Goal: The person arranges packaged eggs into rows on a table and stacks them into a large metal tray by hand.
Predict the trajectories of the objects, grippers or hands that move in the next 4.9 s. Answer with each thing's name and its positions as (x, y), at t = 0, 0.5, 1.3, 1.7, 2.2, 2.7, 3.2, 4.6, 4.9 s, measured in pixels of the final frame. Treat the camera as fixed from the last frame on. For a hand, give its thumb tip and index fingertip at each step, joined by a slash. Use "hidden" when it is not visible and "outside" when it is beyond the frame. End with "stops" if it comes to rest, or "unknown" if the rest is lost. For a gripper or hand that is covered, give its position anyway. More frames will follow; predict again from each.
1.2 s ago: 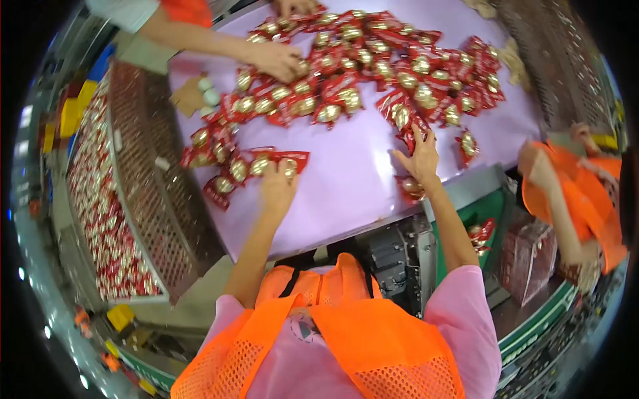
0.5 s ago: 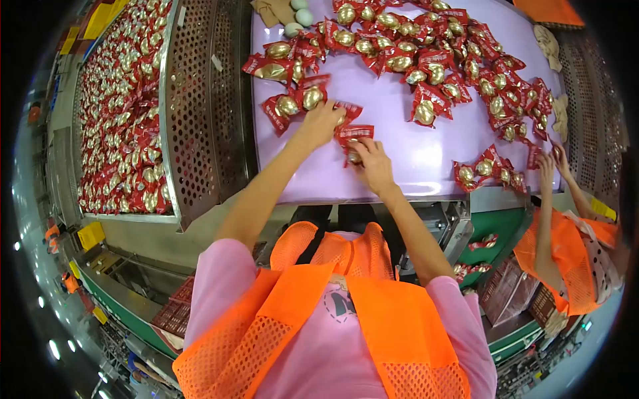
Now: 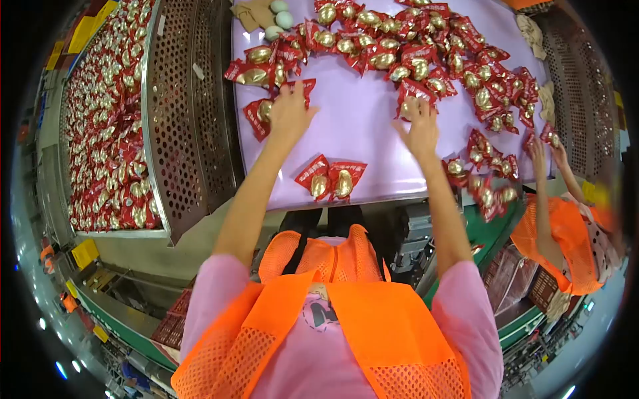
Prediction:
red packet with gold egg: (298, 96) (293, 185) (280, 186) (294, 181) (289, 186) (289, 186) (283, 191) (304, 183) (305, 179)
red packet with gold egg: (263, 114) (263, 114) (263, 114) (263, 114) (265, 125) (268, 173) (264, 181) (280, 177) (281, 178)
red packet with gold egg: (412, 103) (361, 187) (364, 182) (364, 182) (364, 182) (364, 182) (364, 182) (362, 179) (365, 177)
red packet with gold egg: hidden (377, 176) (389, 185) (402, 179) (388, 180) (380, 183) (380, 183) hidden hidden
left hand: (313, 113)/(303, 98) (290, 193)/(299, 186) (285, 195)/(272, 178) (294, 187)/(292, 165) (271, 143)/(279, 126) (266, 192)/(271, 174) (256, 202)/(265, 183) (296, 201)/(319, 181) (313, 199)/(332, 182)
right hand: (394, 128)/(400, 107) (364, 193)/(373, 178) (382, 180)/(395, 175) (397, 173)/(406, 178) (387, 191)/(389, 176) (316, 201)/(321, 182) (292, 199)/(288, 185) (355, 202)/(344, 177) (353, 199)/(342, 176)

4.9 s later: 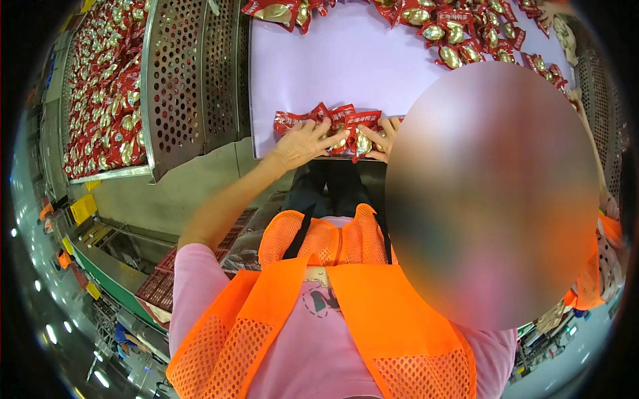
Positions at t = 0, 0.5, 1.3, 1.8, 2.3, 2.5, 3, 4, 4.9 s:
red packet with gold egg: (339, 136) (340, 107) (129, 116) (69, 136) (77, 137) (75, 138) (77, 140) hidden hidden
red packet with gold egg: (362, 138) (365, 119) (143, 112) (79, 128) (89, 131) (88, 131) (79, 131) hidden hidden
red packet with gold egg: (318, 124) (316, 100) hidden hidden hidden hidden hidden hidden hidden
red packet with gold egg: (290, 125) (286, 107) hidden hidden hidden hidden hidden hidden hidden
red packet with gold egg: hidden hidden hidden hidden hidden hidden hidden outside (355, 78)
left hand: (323, 148)/(347, 131) (328, 122)/(347, 104) (190, 113)/(178, 74) (74, 141)/(69, 124) (82, 148)/(79, 127) (79, 148)/(76, 127) (75, 134)/(82, 128) (273, 48)/(303, 18) (352, 101)/(361, 99)
right hand: (368, 154)/(359, 126) (369, 141)/(366, 105) (265, 108)/(211, 58) (81, 140)/(73, 125) (87, 151)/(84, 125) (86, 155)/(84, 126) (80, 147)/(76, 133) (396, 129)/(404, 122) (429, 83)/(438, 69)

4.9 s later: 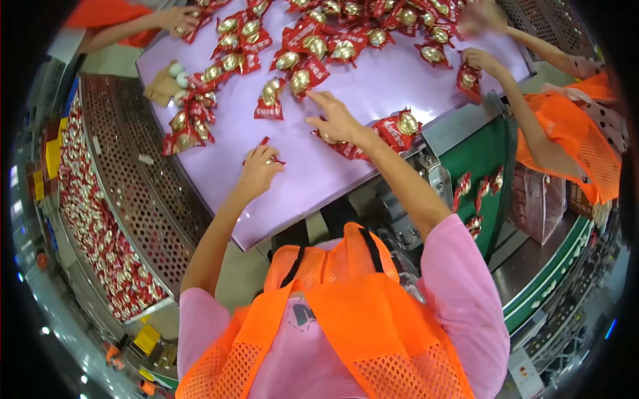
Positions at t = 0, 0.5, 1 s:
red packet with gold egg: (265, 155) (265, 166) (286, 198)
red packet with gold egg: (352, 150) (342, 154) (306, 188)
left hand: (277, 172)/(282, 166) (278, 180)/(271, 163) (297, 212)/(288, 192)
right hand: (318, 115)/(317, 96) (340, 162)/(348, 150) (318, 197)/(303, 179)

